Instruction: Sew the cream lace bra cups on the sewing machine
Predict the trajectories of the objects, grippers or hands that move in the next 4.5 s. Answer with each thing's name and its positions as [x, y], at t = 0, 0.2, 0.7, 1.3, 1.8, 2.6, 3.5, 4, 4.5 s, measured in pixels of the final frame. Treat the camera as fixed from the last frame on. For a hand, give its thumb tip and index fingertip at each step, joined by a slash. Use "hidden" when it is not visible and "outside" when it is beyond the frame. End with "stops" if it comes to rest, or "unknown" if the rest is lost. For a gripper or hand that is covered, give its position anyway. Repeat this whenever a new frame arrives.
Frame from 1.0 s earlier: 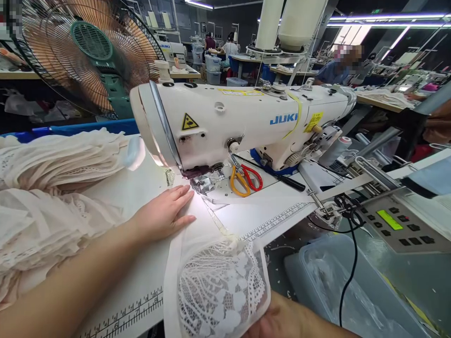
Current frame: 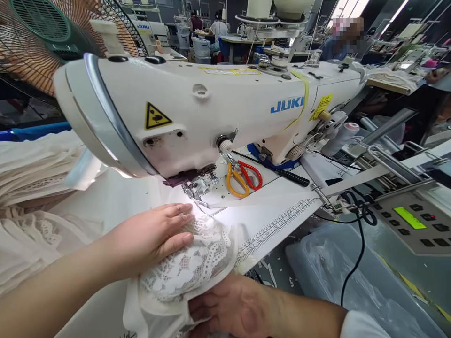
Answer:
cream lace bra: [176, 282] [171, 283] [161, 275] [152, 267] [161, 264] [152, 270] [141, 256] [133, 261] [167, 249]
left hand: [190, 238]/[194, 223] [188, 233]/[192, 221] [198, 218]/[190, 205] [185, 219]/[183, 198] [189, 258]/[202, 256] [181, 227]/[196, 220] [168, 201]/[174, 200] unknown
right hand: [238, 329]/[183, 308] [232, 327]/[178, 290] [196, 320]/[163, 276] [166, 309]/[144, 273] [222, 228]/[202, 225] [214, 227]/[197, 215] [212, 228]/[196, 207] [160, 336]/[156, 268] [197, 247]/[191, 231]

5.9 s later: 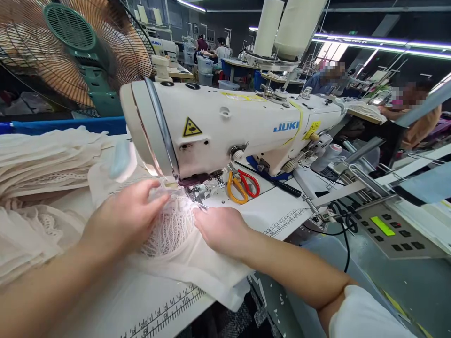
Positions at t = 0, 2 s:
cream lace bra: [169, 230] [180, 217]
left hand: [159, 204]/[166, 201] [173, 202]/[174, 200]
right hand: [201, 224]/[198, 219] [230, 241]/[211, 237]

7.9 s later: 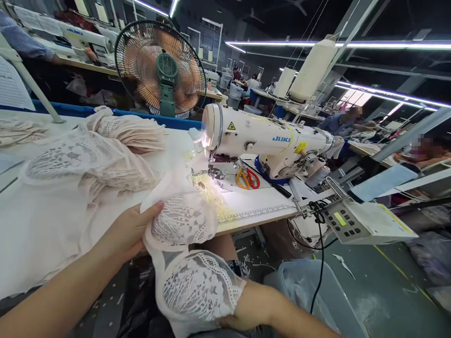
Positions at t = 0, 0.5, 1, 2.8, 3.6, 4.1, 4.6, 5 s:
cream lace bra: [185, 249] [197, 224] [198, 228] [221, 232] [221, 225] [215, 215] [212, 198] [206, 195]
left hand: [172, 203]/[171, 199] [199, 209]/[193, 209] unknown
right hand: [220, 335]/outside [206, 200]/[217, 207] [207, 206]/[218, 209] [199, 251]/[200, 251] [223, 231]/[214, 227] [218, 226]/[208, 226] [228, 197]/[198, 196] [215, 188]/[194, 185]

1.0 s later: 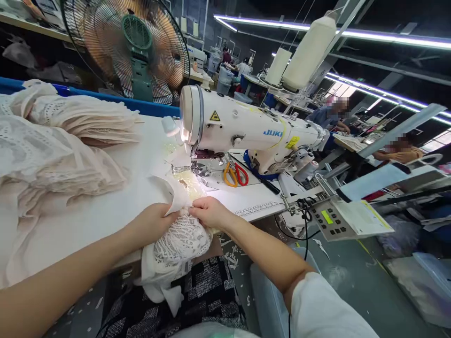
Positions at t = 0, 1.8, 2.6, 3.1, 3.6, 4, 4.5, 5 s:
cream lace bra: [178, 239] [205, 239] [205, 234] [198, 223] [193, 204] [186, 200] [178, 197] [168, 199]
right hand: [189, 211]/[201, 216] [179, 265]/[181, 263] [206, 242]/[197, 237] [200, 237]/[189, 236] [211, 207]/[176, 204] [196, 195]/[170, 191] [187, 191]/[168, 189] [179, 219]/[173, 219]

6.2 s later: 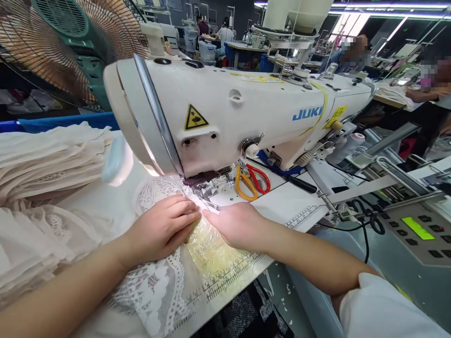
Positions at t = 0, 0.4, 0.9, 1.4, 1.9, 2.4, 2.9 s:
cream lace bra: [154, 268] [151, 254] [149, 257] [158, 254] [179, 249] [168, 270] [129, 288]
left hand: [190, 224]/[205, 219] [183, 207]/[198, 206] [175, 200]/[183, 200] [178, 201]/[166, 212] [160, 222]/[186, 207] [164, 251]/[194, 219] [155, 303]/[160, 321]
right hand: [223, 228]/[204, 213] [221, 227]/[201, 208] [222, 228]/[203, 209] [183, 308]/[177, 259] [211, 245]/[204, 227] [208, 278]/[196, 258] [214, 281]/[201, 279]

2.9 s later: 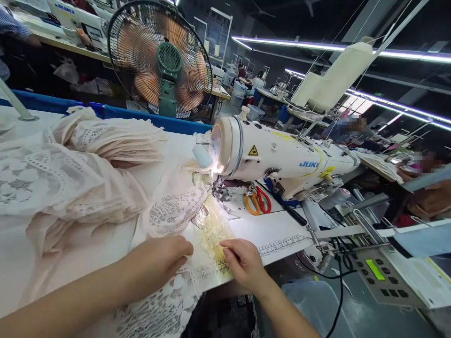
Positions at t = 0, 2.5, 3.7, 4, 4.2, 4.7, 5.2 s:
cream lace bra: [166, 239] [185, 232] [176, 227] [179, 228] [179, 223] stops
small metal thread snips: hidden hidden [193, 256] [194, 243] [191, 220] [184, 224] [196, 227]
left hand: [182, 255]/[178, 272] [193, 265]/[192, 252] [171, 262]/[184, 235] [170, 273]/[187, 236] [168, 274]/[186, 236] [171, 275]/[184, 240] [171, 277]/[189, 238]
right hand: [226, 252]/[216, 250] [261, 186]/[264, 182] [191, 263]/[187, 258] [192, 249]/[189, 249] [194, 226]/[192, 228] [186, 231]/[187, 229] [198, 238]/[197, 239]

